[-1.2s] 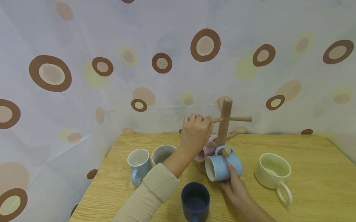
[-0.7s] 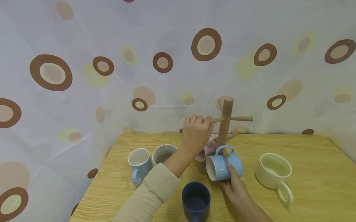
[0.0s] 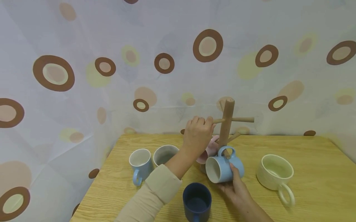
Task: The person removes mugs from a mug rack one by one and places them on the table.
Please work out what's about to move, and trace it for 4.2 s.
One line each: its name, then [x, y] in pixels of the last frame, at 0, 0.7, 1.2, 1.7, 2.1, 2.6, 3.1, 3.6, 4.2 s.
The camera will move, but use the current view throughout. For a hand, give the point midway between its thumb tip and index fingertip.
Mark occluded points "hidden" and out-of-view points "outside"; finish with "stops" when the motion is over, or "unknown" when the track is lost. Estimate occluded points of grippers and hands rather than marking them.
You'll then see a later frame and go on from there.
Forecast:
large light blue mug: [225, 168] [227, 172] [231, 177] [236, 180] [238, 180] [238, 174] [232, 175] [227, 175] [224, 176]
left hand: [215, 122] [215, 122] [215, 122] [216, 124] [213, 137] [227, 169] [235, 176] [231, 174] [226, 174]
right hand: [233, 164] [237, 168] [241, 174] [246, 178] [249, 177] [245, 173] [239, 175] [236, 177] [244, 178]

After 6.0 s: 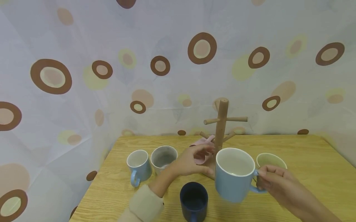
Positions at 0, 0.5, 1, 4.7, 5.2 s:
large light blue mug: hidden hidden [302, 162] hidden [307, 174]
left hand: [217, 157] [207, 125] [211, 121] stops

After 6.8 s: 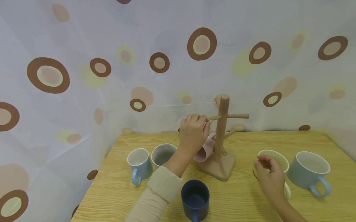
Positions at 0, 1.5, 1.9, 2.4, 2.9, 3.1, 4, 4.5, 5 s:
left hand: [211, 120] [210, 128] [210, 133] [210, 134] [208, 135] [207, 135] [207, 135] [209, 136] [208, 138]
right hand: [258, 157] [224, 150] [224, 149] [225, 150] [225, 151] [226, 152] [227, 152] [237, 149] [240, 145]

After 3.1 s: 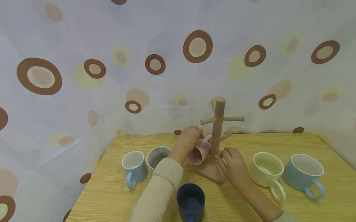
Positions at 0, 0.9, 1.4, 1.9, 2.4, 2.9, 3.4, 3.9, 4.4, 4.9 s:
left hand: [203, 137] [203, 137] [205, 138] [203, 140] [202, 142] [207, 144] [210, 144] [215, 148] [216, 149] [218, 149]
right hand: [221, 155] [222, 155] [233, 151] [235, 147] [235, 142] [234, 138] [235, 135] [229, 132] [227, 131] [226, 130]

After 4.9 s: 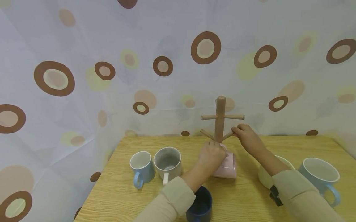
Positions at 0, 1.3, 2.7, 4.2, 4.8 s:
left hand: [225, 152] [213, 136] [209, 119] stops
right hand: [234, 132] [242, 137] [226, 178] [231, 158] [234, 158]

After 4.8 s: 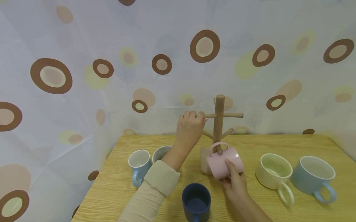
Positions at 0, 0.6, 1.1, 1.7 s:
pink mug: [225, 163] [231, 166] [234, 169] [237, 171]
left hand: [207, 117] [208, 117] [206, 117] [215, 141]
right hand: [232, 157] [236, 159] [239, 162] [242, 165]

